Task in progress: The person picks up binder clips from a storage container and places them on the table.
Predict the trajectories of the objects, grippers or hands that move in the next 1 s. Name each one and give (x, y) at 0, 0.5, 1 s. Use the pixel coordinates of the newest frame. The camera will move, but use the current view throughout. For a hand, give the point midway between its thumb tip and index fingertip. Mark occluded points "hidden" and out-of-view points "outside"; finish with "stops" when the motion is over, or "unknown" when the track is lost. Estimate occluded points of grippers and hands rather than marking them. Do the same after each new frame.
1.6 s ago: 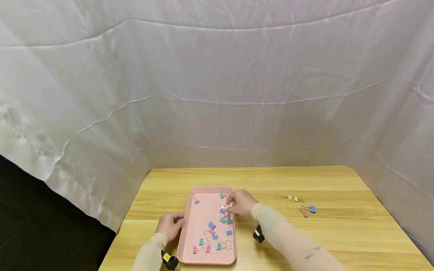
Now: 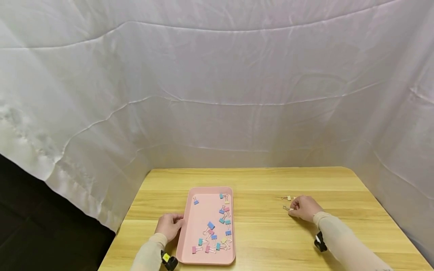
right hand: (291, 212) (290, 208) (268, 195)

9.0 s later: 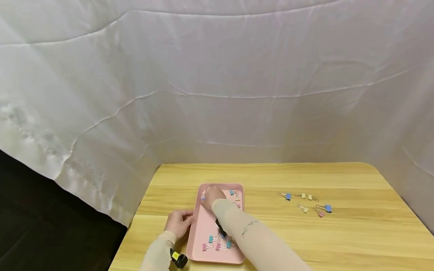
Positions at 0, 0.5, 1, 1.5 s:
small blue binder clip: (203, 199) (204, 199) (207, 200) (213, 196)
right hand: (205, 200) (207, 198) (210, 200) (217, 198)

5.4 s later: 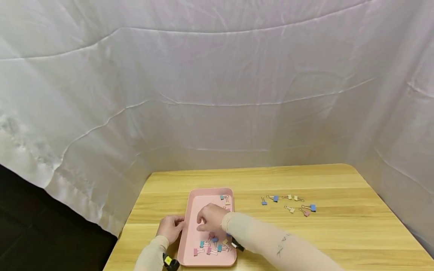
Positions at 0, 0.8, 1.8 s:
right hand: (200, 227) (198, 254) (195, 249)

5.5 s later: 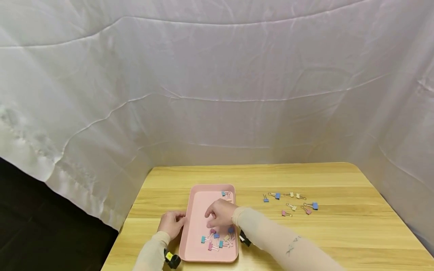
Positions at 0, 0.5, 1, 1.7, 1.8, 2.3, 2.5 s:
teal binder clip: (203, 239) (203, 239) (203, 240) (202, 240) (202, 240) (204, 228) (211, 218)
right hand: (208, 221) (205, 236) (203, 241) (206, 243) (205, 242) (207, 231) (214, 221)

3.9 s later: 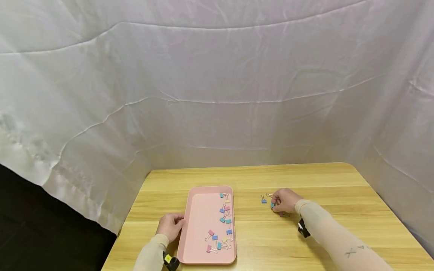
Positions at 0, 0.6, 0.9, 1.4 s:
right hand: (274, 208) (272, 202) (268, 200) (249, 214)

